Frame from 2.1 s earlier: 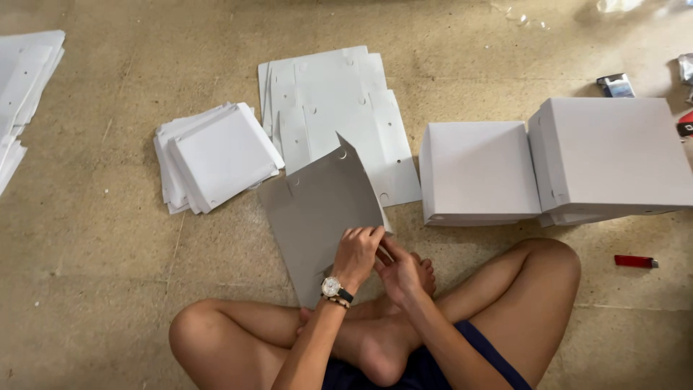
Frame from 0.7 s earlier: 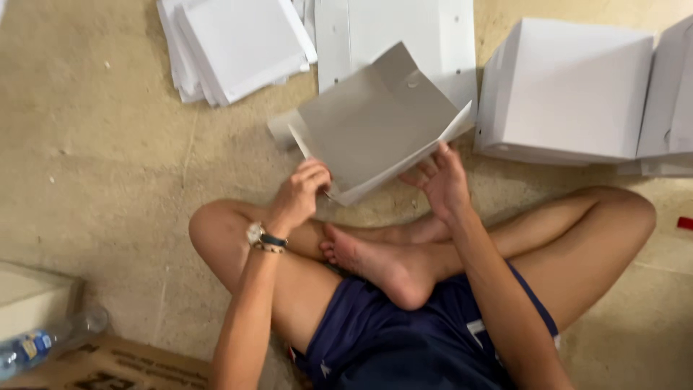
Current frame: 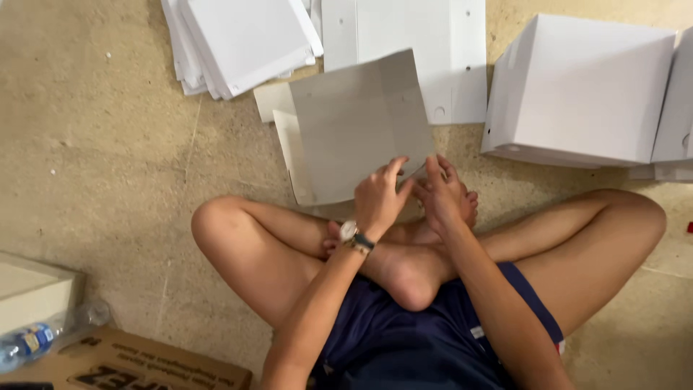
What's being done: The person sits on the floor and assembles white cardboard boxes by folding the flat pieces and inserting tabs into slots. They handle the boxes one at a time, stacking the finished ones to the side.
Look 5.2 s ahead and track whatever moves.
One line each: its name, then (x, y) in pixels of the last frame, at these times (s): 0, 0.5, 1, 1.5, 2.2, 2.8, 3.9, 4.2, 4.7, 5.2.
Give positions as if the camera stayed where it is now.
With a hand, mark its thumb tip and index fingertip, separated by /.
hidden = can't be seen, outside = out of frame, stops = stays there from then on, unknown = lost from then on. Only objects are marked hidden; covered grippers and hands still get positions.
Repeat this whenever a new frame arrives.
white cardboard box base with gray inside: (352, 128) (338, 127) (333, 132) (334, 128) (332, 121) (336, 122) (342, 111) (347, 112) stops
left hand: (412, 181)/(408, 159) (384, 168)/(381, 169) (394, 177)/(391, 172) (397, 174)/(387, 174) (402, 173)/(389, 171) (406, 179)/(389, 174) (413, 172)/(401, 172) (410, 171)/(405, 171) stops
right hand: (430, 159)/(436, 158) (417, 164)/(414, 166) (403, 174)/(402, 173) (407, 172)/(405, 173) (407, 172)/(403, 170) (405, 174)/(406, 173) (417, 167)/(417, 171) (422, 169)/(422, 170) (422, 174)/(423, 173) (425, 173)/(426, 172)

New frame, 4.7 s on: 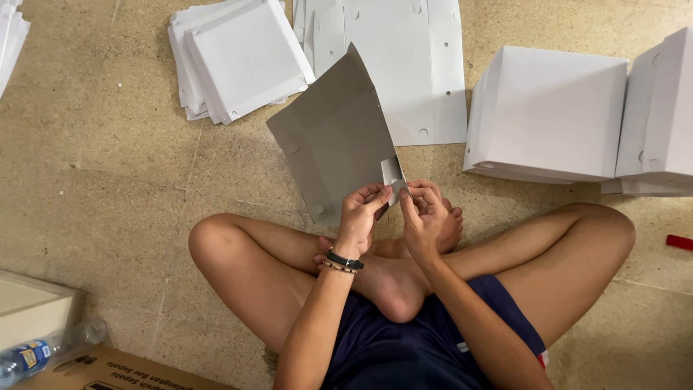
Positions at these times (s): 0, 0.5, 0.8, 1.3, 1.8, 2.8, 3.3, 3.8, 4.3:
white cardboard box base with gray inside: (336, 135) (333, 136) (333, 136) (329, 137) (329, 137) (328, 138) (329, 145) (327, 155) (340, 150)
left hand: (392, 188)/(388, 188) (390, 189)/(390, 191) (390, 190)/(388, 190) (390, 192)/(389, 195) (389, 189)/(387, 182) (388, 186)/(388, 180) (393, 187)/(389, 181) (395, 187)/(388, 174) (383, 201)/(383, 192)

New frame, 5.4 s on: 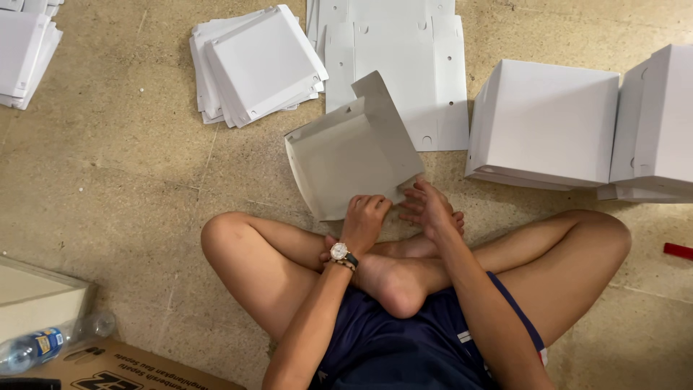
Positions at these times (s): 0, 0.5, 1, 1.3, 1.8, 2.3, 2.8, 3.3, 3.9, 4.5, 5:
white cardboard box base with gray inside: (350, 152) (352, 152) (343, 154) (336, 160) (333, 165) stops
left hand: (384, 210)/(389, 205) (378, 215)/(379, 215) (390, 210)/(382, 197) (369, 197)/(368, 195) (365, 201)/(378, 192) (364, 204)/(381, 187) (366, 206)/(383, 189) (366, 206)/(380, 188) (388, 210)/(389, 193) (385, 210)/(387, 199) (379, 208)/(383, 199)
right hand: (418, 178)/(414, 185) (417, 192)/(419, 192) (385, 199)/(397, 195) (381, 196)/(400, 196) (384, 203)/(389, 207) (385, 202)/(390, 205) (384, 201)/(387, 204) (385, 200)/(388, 206) (385, 196)/(390, 201) (391, 198)/(389, 199) (399, 210)/(401, 196)

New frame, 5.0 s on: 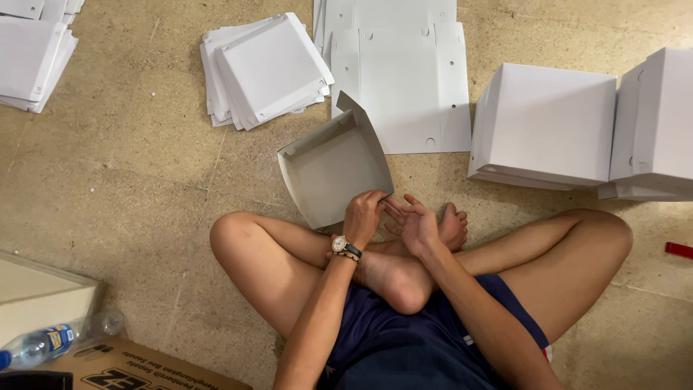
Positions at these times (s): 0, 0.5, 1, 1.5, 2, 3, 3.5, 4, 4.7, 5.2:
white cardboard box base with gray inside: (335, 166) (340, 169) (339, 169) (339, 168) (340, 169) (346, 168) (328, 161) (338, 172) (350, 160) (348, 157)
left hand: (384, 207)/(387, 198) (383, 200)/(379, 191) (385, 202)/(386, 193) (394, 199)/(395, 199) (394, 201)/(394, 206) (378, 213)/(387, 213) (302, 201)/(309, 194) (379, 222)/(384, 213) (375, 219)/(375, 217) (363, 204)/(356, 205)
right hand: (403, 208)/(405, 195) (393, 204)/(408, 201) (397, 210)/(410, 204) (398, 209)/(412, 204) (396, 209)/(412, 202) (433, 192)/(438, 184) (403, 187)/(419, 174) (381, 200)/(389, 200) (401, 194)/(403, 191) (396, 196)/(399, 193)

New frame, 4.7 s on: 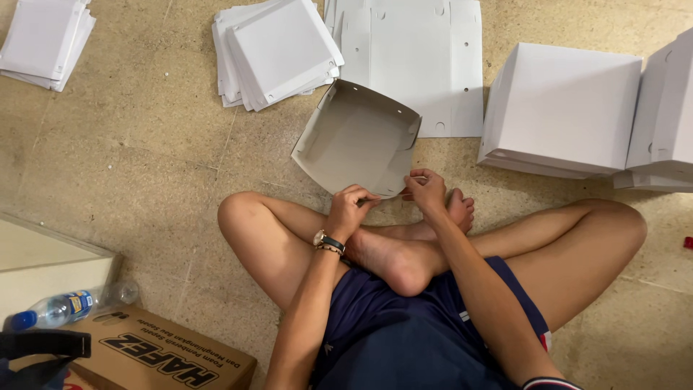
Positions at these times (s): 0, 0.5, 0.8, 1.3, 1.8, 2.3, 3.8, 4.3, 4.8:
white cardboard box base with gray inside: (355, 141) (354, 138) (352, 142) (355, 139) (356, 138) (356, 140) (349, 146) (366, 154) (284, 129)
left hand: (378, 201)/(379, 198) (367, 186)/(359, 187) (368, 180)/(363, 174) (374, 177)/(366, 192) (381, 175)/(372, 190) (375, 188)/(373, 184) (382, 197)/(382, 192) (369, 176)/(365, 166) (265, 152)/(242, 146)
right hand: (406, 178)/(410, 175) (401, 179)/(405, 176) (383, 191)/(390, 184) (385, 188)/(392, 182) (381, 193)/(394, 183) (383, 194)/(395, 184) (396, 183)/(396, 178) (410, 182)/(413, 167) (360, 140)/(378, 130)

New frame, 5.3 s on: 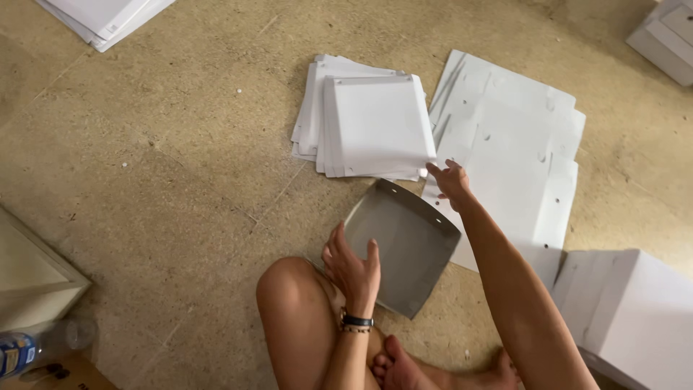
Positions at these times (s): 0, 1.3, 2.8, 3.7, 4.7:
white cardboard lid with gray inside: (380, 124) (486, 289) (458, 292) (487, 302) (497, 310)
left hand: (371, 243)/(342, 225) (394, 280)/(417, 279) (421, 302)/(407, 281) (443, 319)/(436, 302) (453, 348)/(424, 298)
right hand: (427, 164)/(448, 164) outside (509, 354)/(518, 322) (455, 379)/(456, 369) (490, 387)/(493, 383)

